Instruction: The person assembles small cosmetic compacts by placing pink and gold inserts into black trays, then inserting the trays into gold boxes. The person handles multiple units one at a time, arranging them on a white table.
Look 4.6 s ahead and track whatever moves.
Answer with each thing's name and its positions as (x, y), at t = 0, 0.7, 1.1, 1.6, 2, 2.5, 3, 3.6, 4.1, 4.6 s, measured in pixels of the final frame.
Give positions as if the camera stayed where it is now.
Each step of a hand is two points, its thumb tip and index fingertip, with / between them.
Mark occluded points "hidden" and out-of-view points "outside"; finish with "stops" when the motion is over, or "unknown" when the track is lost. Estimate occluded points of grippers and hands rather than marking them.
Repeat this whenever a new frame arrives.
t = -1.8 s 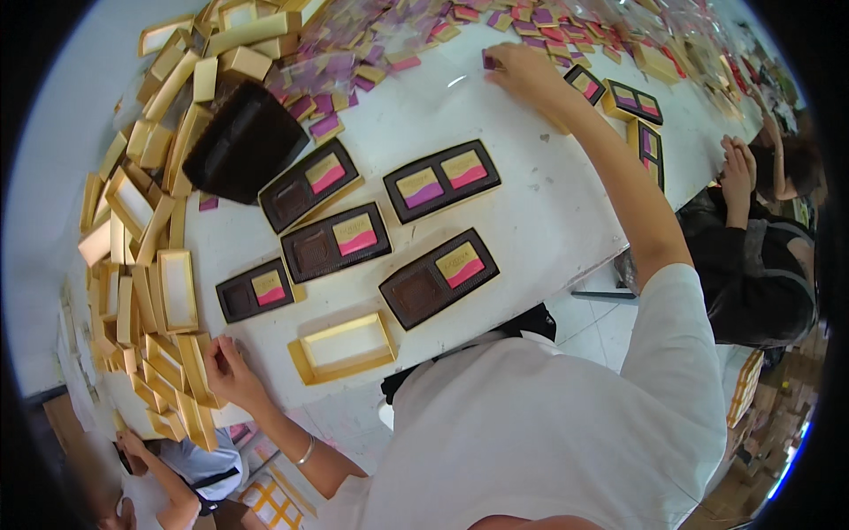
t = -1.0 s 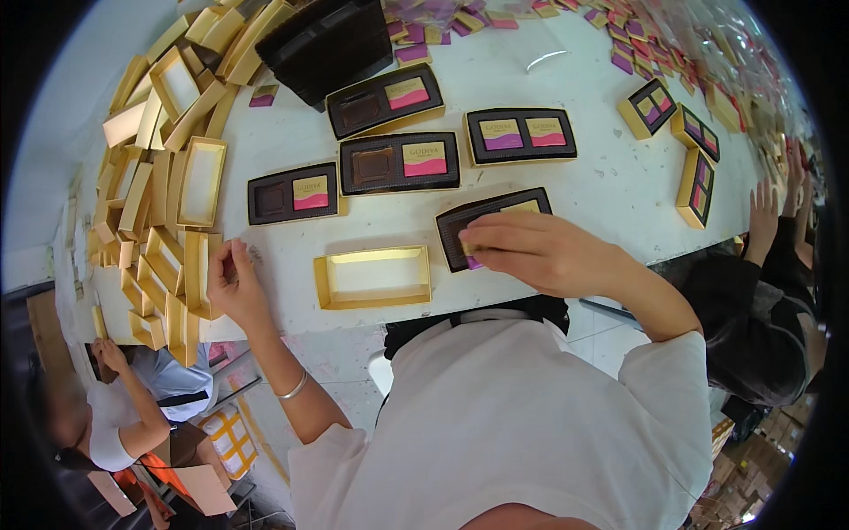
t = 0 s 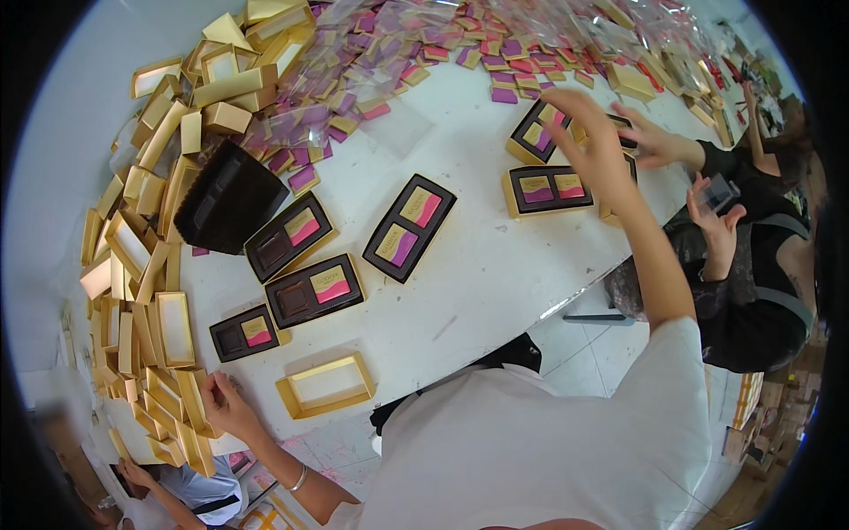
gold box with filled black tray: (289, 237) (289, 237) (289, 237) (289, 237) (326, 213) (469, 133) stops
gold box with filled black tray: (314, 290) (314, 290) (314, 290) (314, 290) (314, 290) (314, 290) (314, 290) (314, 290) (310, 284) (463, 182)
gold box with filled black tray: (245, 333) (245, 333) (245, 333) (245, 333) (245, 333) (245, 333) (245, 333) (242, 337) (246, 331) (295, 301)
purple and gold insert: hidden (393, 160) (270, 260) (272, 251) (313, 216) hidden hidden (441, 150) stops
purple and gold insert: hidden hidden hidden hidden hidden hidden hidden (294, 314) (288, 295) (449, 186)
left hand: (217, 374)/(218, 373) (222, 376)/(223, 376) (226, 375)/(228, 377) (224, 377)/(226, 378) (218, 379)/(220, 377) (215, 377)/(217, 376) (216, 377)/(218, 375) (274, 352)/(248, 318) (248, 362)/(216, 322) (291, 342)/(254, 301)
right hand: (538, 137)/(536, 106) (402, 134)/(383, 129) (295, 251)/(280, 240) (288, 238)/(288, 229) (338, 232)/(335, 203) (405, 155)/(402, 140) (357, 109)/(362, 94) (311, 302)/(303, 277) (306, 289)/(303, 284) (444, 169)/(438, 165)

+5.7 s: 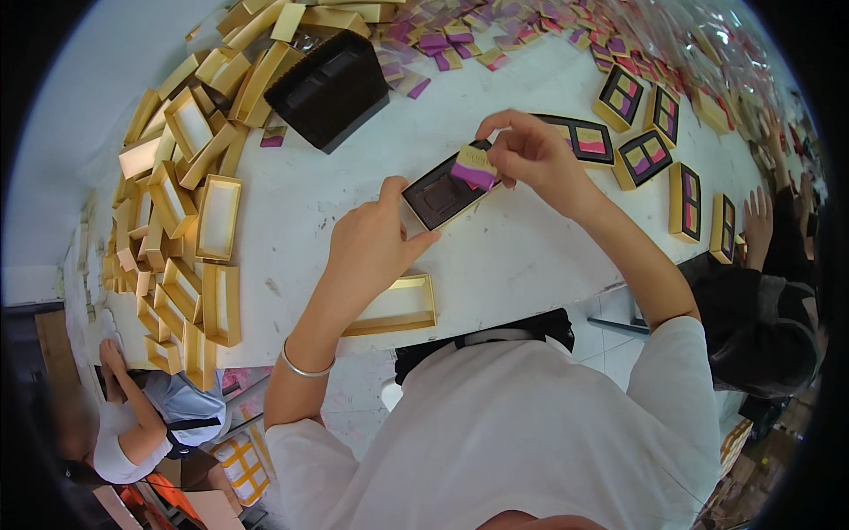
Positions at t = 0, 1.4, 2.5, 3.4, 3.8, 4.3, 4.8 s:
gold box with filled black tray: (454, 184) (571, 98) stops
gold box: (389, 305) (389, 305) (486, 228) (494, 230) (514, 225) (494, 225) (494, 228)
black plastic tray: hidden hidden (514, 224) (514, 225) (535, 219) (500, 226) (496, 229)
purple and gold insert: (475, 168) (560, 94) stops
pink and gold insert: hidden hidden hidden hidden (426, 242) (516, 241) (520, 233)
left hand: (431, 240)/(406, 190) (335, 348)/(312, 266) (450, 262)/(431, 204) (438, 262)/(429, 200) (375, 172)/(427, 170) (462, 247)/(443, 181) (493, 270)/(450, 225)
right hand: (489, 157)/(477, 144) (470, 110)/(452, 79) (517, 206)/(502, 200) (529, 290)/(519, 233) (524, 257)/(518, 213) (537, 259)/(529, 242) (535, 226)/(532, 209)

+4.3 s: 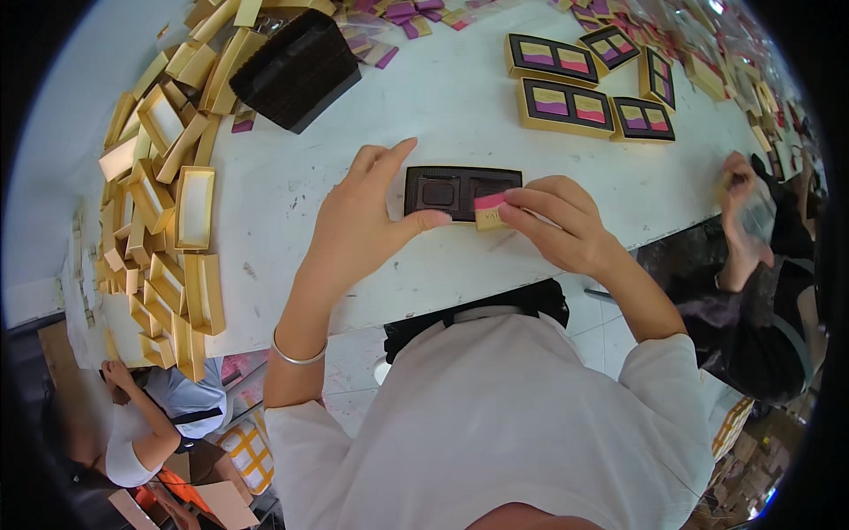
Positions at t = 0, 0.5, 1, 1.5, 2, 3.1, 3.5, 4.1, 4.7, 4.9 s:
gold box: (463, 193) (471, 195) (478, 200) (462, 198) (470, 193) (637, 152) (717, 135) stops
gold box: (195, 207) (195, 207) (195, 207) (195, 207) (195, 207) (195, 202) (249, 199) (375, 187) (481, 140) (481, 140)
gold box: (203, 293) (203, 293) (203, 293) (203, 293) (203, 293) (203, 293) (233, 285) (285, 271) (422, 211) (422, 211)
black plastic tray: (463, 192) (472, 193) (480, 199) (464, 197) (471, 192) (640, 151) (722, 134) stops
pink and gold insert: (494, 211) (499, 202) (503, 194) (480, 183) (498, 166) hidden hidden hidden hidden hidden
purple and gold insert: hidden hidden hidden hidden (454, 154) (631, 151) (632, 154) hidden hidden hidden
left hand: (436, 220)/(413, 151) (473, 242)/(425, 196) (465, 243)/(433, 189) (453, 247)/(409, 187) (461, 237)/(425, 188) (213, 225)/(174, 212) (250, 245)/(217, 204) (297, 327)/(293, 319) (306, 222)/(294, 208) (286, 198)/(275, 189)
right hand: (518, 230)/(507, 210) (515, 193)/(510, 175) (511, 207)/(500, 190) (403, 91)/(409, 71) (466, 166)/(465, 147) (622, 167)/(630, 142) (457, 216)/(445, 188) (398, 202)/(391, 184) (463, 103)/(442, 67) (291, 37)/(274, 28)

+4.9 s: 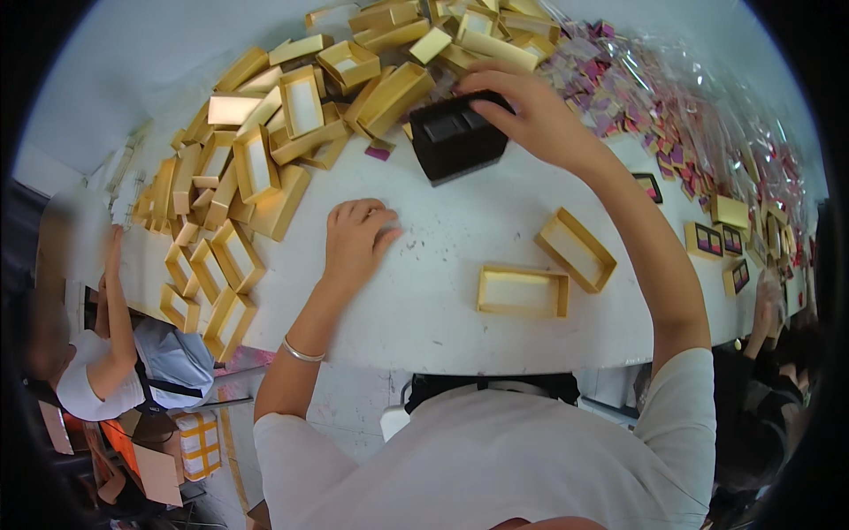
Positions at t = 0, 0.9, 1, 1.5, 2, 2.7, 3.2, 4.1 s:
gold box: (576, 249) (576, 249) (576, 249) (649, 313) (603, 322) stops
gold box: (523, 290) (523, 290) (523, 290) (523, 290) (565, 235) (581, 234) stops
gold box: hidden (626, 187) (620, 213) (652, 273) (606, 273) stops
gold box: (281, 201) (339, 138) (356, 180) (472, 241) (521, 188) stops
gold box: hidden hidden hidden (316, 183) (316, 183) (316, 183) (315, 217) (508, 292)
gold box: hidden hidden hidden (325, 144) (325, 144) (329, 140) (318, 145) (402, 243)
left hand: (395, 232)/(389, 220) (297, 151)/(295, 140) (306, 183)/(310, 171) (457, 266)/(458, 227) (533, 236)/(535, 222) (313, 170)/(317, 155) (311, 190)/(312, 161) (420, 278)/(438, 263)
right hand: (481, 107)/(469, 90) (623, 231)/(632, 228) (600, 249)/(614, 252) (645, 295)/(644, 294) (635, 300)/(632, 294) (624, 293)/(621, 278) (615, 294)/(616, 285) (598, 276)/(596, 255)

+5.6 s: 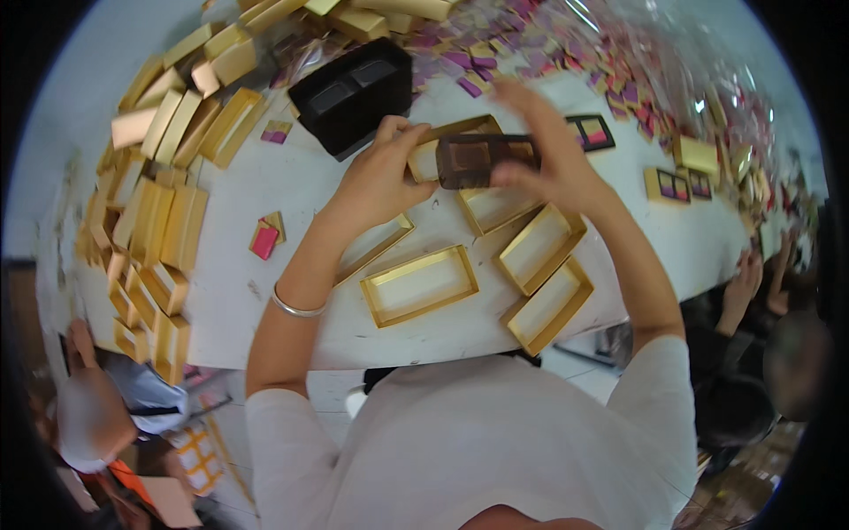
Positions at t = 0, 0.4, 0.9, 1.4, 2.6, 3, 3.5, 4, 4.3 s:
gold box: (500, 204) (500, 204) (500, 204) (500, 204) (500, 204) (500, 204) (500, 204) (535, 223) (526, 223)
black plastic tray: (487, 160) (451, 158) (451, 154) (444, 154) (462, 153) (444, 143) (445, 143) (453, 144) (453, 144)
black plastic tray: hidden hidden hidden hidden (620, 139) (599, 194) (560, 214) (524, 215) (516, 219)
left hand: (430, 187)/(429, 129) (428, 184)/(432, 121) (415, 187)/(423, 129) (410, 189)/(422, 135) (516, 236)/(518, 184) (466, 173)/(489, 138) (478, 162)/(484, 126) (494, 250)/(493, 184) (486, 245)/(496, 186)
right hand: (496, 160)/(494, 96) (468, 172)/(438, 149) (489, 137)/(445, 108) (505, 173)/(473, 143) (636, 153)/(624, 108) (612, 193)/(591, 165) (563, 204)/(544, 189) (530, 194)/(512, 176) (573, 218)/(547, 203)

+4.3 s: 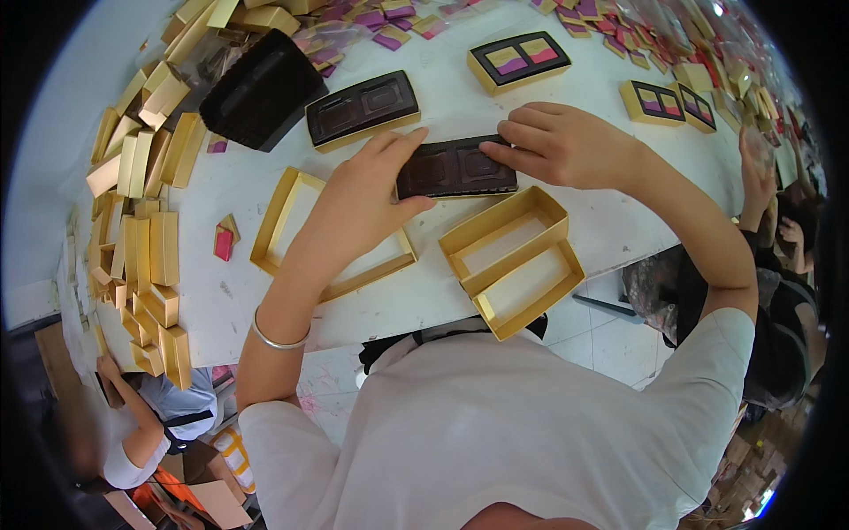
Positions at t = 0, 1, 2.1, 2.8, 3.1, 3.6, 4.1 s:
gold box: (528, 288) (528, 288) (519, 239) (533, 248) stops
gold box: (456, 170) (444, 151) (440, 135) stops
gold box: (504, 236) (504, 236) (504, 236) (495, 165) (479, 198) stops
black plastic tray: (456, 167) (443, 149) (439, 132) stops
black plastic tray: hidden hidden (260, 67) (236, 66) (180, 55) (529, 157) (474, 198)
left hand: (428, 203)/(425, 136) (431, 194)/(417, 139) (244, 103)/(239, 101) (221, 109)/(208, 102) (176, 109)/(197, 92) (450, 229)/(416, 165) (431, 244)/(420, 176)
right hand: (532, 154)/(491, 142) (499, 181)/(489, 148) (529, 216)/(523, 199) (528, 140)/(519, 129) (513, 136)/(501, 108) (562, 174)/(529, 136) (545, 193)/(512, 174)

